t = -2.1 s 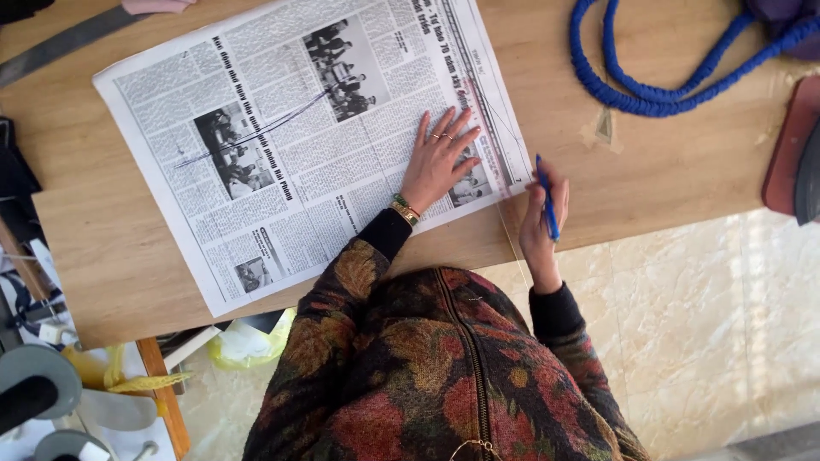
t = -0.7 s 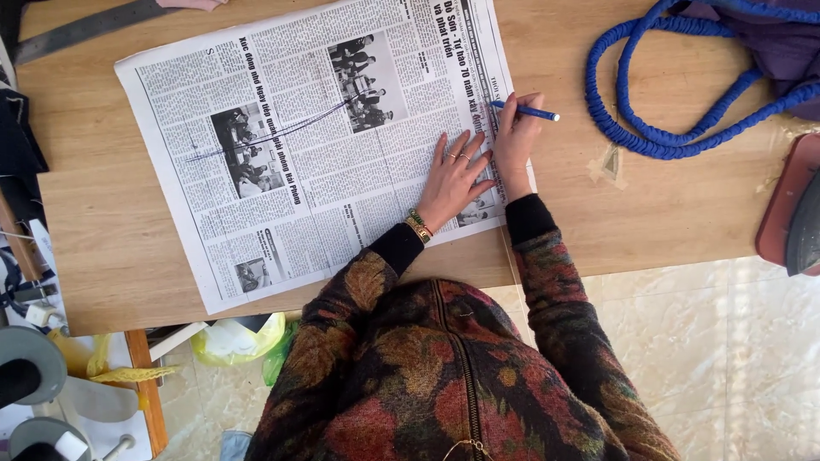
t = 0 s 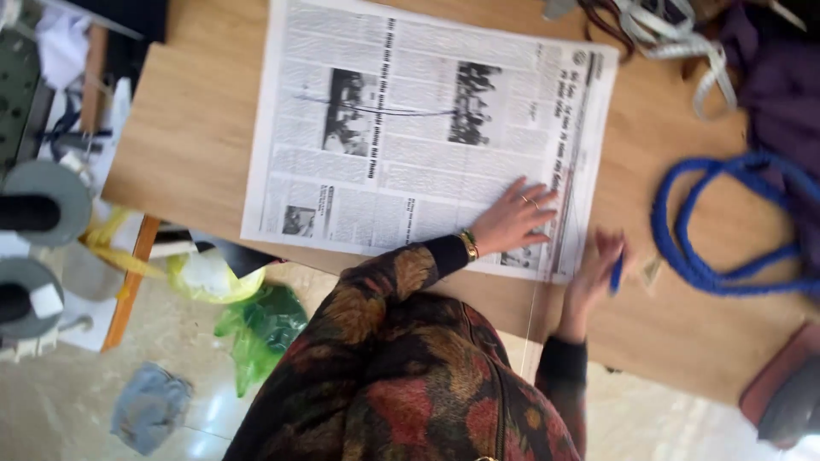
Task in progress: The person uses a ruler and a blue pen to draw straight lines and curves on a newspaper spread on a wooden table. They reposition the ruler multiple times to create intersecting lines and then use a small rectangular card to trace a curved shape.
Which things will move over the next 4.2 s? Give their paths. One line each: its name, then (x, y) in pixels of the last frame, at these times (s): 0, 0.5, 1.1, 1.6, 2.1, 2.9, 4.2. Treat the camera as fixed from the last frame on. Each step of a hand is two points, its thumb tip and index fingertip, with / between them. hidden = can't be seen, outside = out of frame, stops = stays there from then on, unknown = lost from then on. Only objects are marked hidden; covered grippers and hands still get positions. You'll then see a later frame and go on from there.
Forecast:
blue pen: (616, 271) (548, 356) (496, 353) (455, 360) (457, 349) (452, 338) (457, 334)
clear ruler with red markings: (536, 327) (538, 327) (487, 319) (453, 323) (446, 319) stops
left hand: (550, 239)/(556, 213) (547, 224)/(557, 200) (428, 205)/(436, 181) (432, 199)/(437, 177) (457, 216)/(470, 194) (453, 221)/(463, 204) (454, 221)/(464, 204)
right hand: (623, 245)/(619, 236) (540, 336)/(544, 350) (493, 331)/(497, 343) (452, 336)/(458, 348) (451, 328)/(459, 339) (447, 317)/(452, 328) (449, 314)/(457, 321)

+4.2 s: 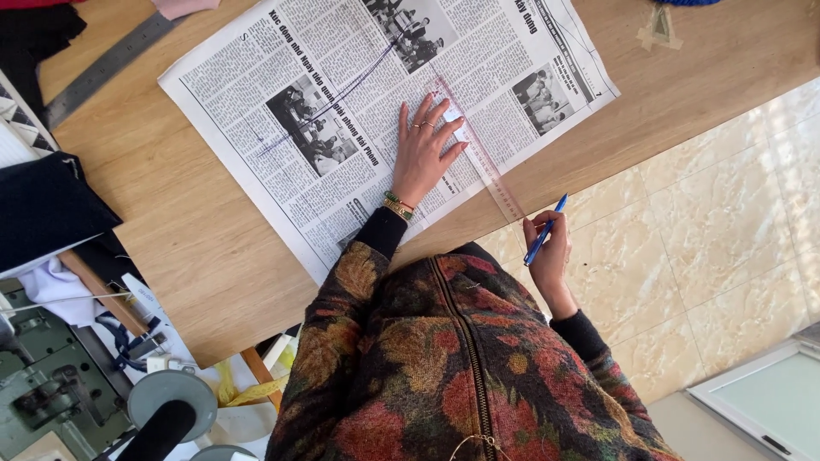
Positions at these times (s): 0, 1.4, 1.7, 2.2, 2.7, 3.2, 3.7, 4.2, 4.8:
blue pen: (546, 230) (542, 213) (542, 212) (541, 213) (544, 191) (487, 73) (475, 76) (523, 68) (548, 246)
clear ruler with red markings: (524, 223) (521, 221) (520, 220) (520, 220) (520, 220) (497, 217) (494, 215) (501, 216) (522, 224)
right hand: (525, 221)/(537, 220) (529, 204)/(535, 200) (528, 205)/(535, 201) (527, 205)/(534, 200) (534, 175)/(522, 164) (462, 60)/(464, 74) (451, 65)/(456, 78) (504, 51)/(494, 50) (523, 232)/(533, 231)

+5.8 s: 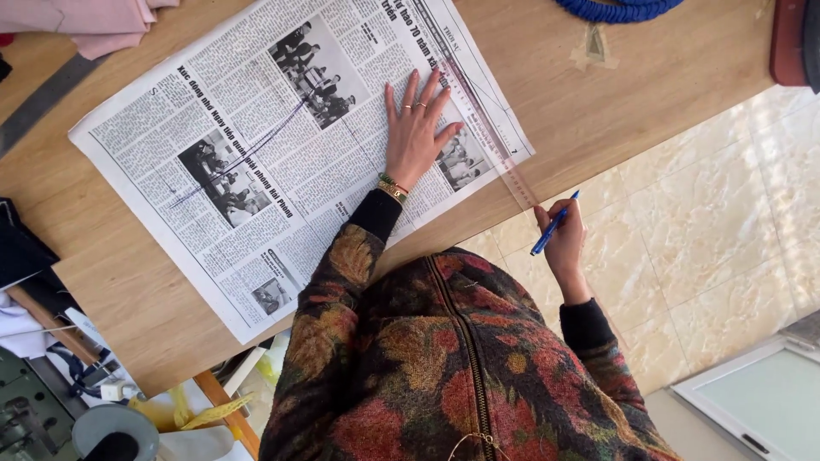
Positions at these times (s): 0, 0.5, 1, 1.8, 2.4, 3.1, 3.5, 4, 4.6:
blue pen: (555, 223) (553, 218) (550, 217) (583, 193) (489, 51) (483, 51) (524, 59) (572, 223) (446, 81)
clear ruler with red markings: (534, 209) (535, 205) (533, 206) (533, 207) (512, 196) (511, 192) (511, 194) (544, 199) (415, 100)
left hand: (465, 122)/(451, 84) (464, 122)/(456, 81) (462, 121)/(452, 79) (462, 121)/(451, 79) (463, 121)/(449, 82) (463, 119)/(449, 81) (463, 119)/(450, 79) (464, 122)/(452, 77) (440, 144)/(411, 114)
right hand: (537, 207)/(553, 217) (536, 203)/(552, 211) (533, 201)/(547, 210) (577, 171)/(560, 159) (462, 36)/(469, 54) (456, 36)/(465, 54) (504, 36)/(493, 39) (554, 199)/(568, 212) (429, 94)/(437, 79)

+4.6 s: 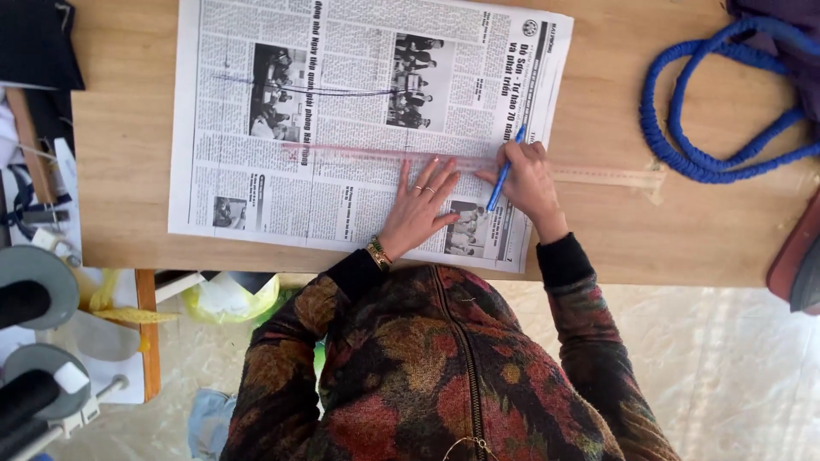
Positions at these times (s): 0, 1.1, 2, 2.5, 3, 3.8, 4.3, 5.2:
blue pen: (505, 172) (574, 175) (575, 175) (580, 175) (571, 142) (480, 126) (561, 176) (509, 154)
clear ruler with red markings: (473, 165) (473, 160) (469, 156) (473, 157) (471, 156) (466, 153) (467, 155) (484, 149)
left hand: (463, 212)/(461, 172) (461, 207)/(452, 164) (462, 206)/(454, 162) (463, 207)/(455, 165) (475, 211)/(464, 161) (471, 205)/(462, 159) (471, 207)/(460, 161) (173, 231)/(165, 224)
right hand: (485, 169)/(500, 165) (535, 173)/(571, 160) (540, 168)/(574, 156) (552, 170)/(581, 150) (546, 133)/(546, 141) (453, 138)/(459, 136) (548, 159)/(544, 155) (481, 150)/(501, 143)

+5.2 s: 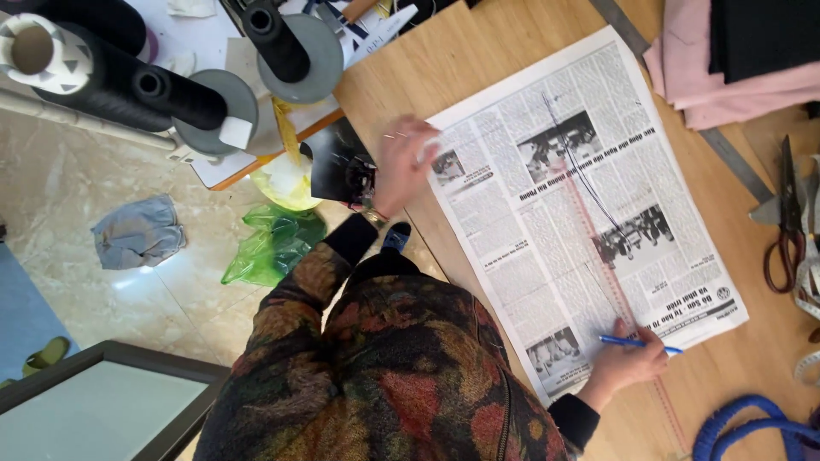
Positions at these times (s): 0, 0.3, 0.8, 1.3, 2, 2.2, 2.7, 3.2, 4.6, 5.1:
blue pen: (639, 344) (635, 333) (604, 281) (609, 293) (634, 332) (656, 340) (660, 327) (696, 423) (714, 395) (636, 356)
clear ruler with red markings: (625, 320) (631, 309) (616, 298) (631, 313) (649, 336) (646, 335) (646, 321) (708, 410) outside outside
colorful printed card: hidden (257, 82) (257, 82) (257, 82) (257, 82) (260, 92) (309, 175) (533, 244) (699, 320) (693, 317)
left hand: (437, 144)/(440, 135) (351, 139)/(346, 131) (275, 171)/(290, 175) (264, 170)/(265, 171) (259, 148)/(260, 150) (258, 149)/(261, 143) (274, 221)/(286, 193) (489, 215)/(503, 218) (609, 311)/(635, 296) (613, 312)/(637, 294)
right hand: (622, 318)/(643, 331) (629, 311)/(636, 320) (596, 257)/(611, 259) (596, 270)/(610, 274) (609, 315)/(631, 314) (627, 325)/(656, 322) (633, 311)/(653, 311) (698, 400)/(707, 406) (711, 379)/(724, 369) (635, 329)/(635, 332)

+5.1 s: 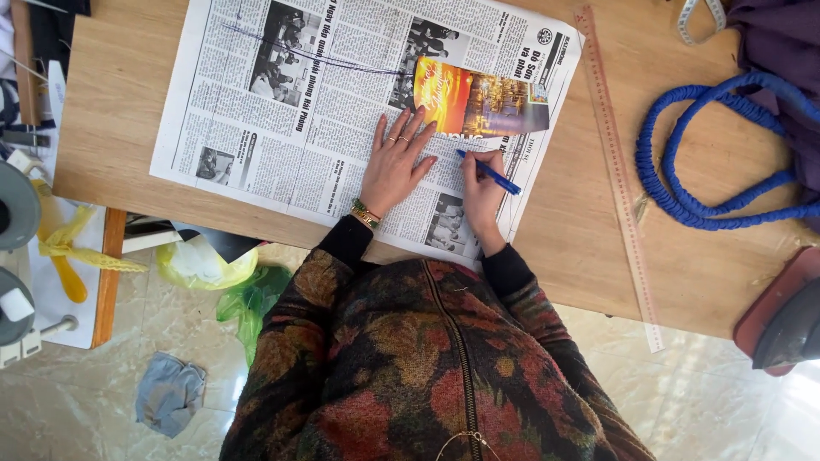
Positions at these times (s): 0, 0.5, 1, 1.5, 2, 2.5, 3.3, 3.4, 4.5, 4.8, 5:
blue pen: (489, 173) (513, 183) (554, 146) (549, 155) (544, 159) stops
right hand: (469, 153)/(472, 155) (512, 151)/(506, 144) (544, 119)/(558, 129) (539, 133)/(554, 139) (530, 137)/(547, 142) (527, 137)/(547, 143) (525, 135)/(543, 141) stops

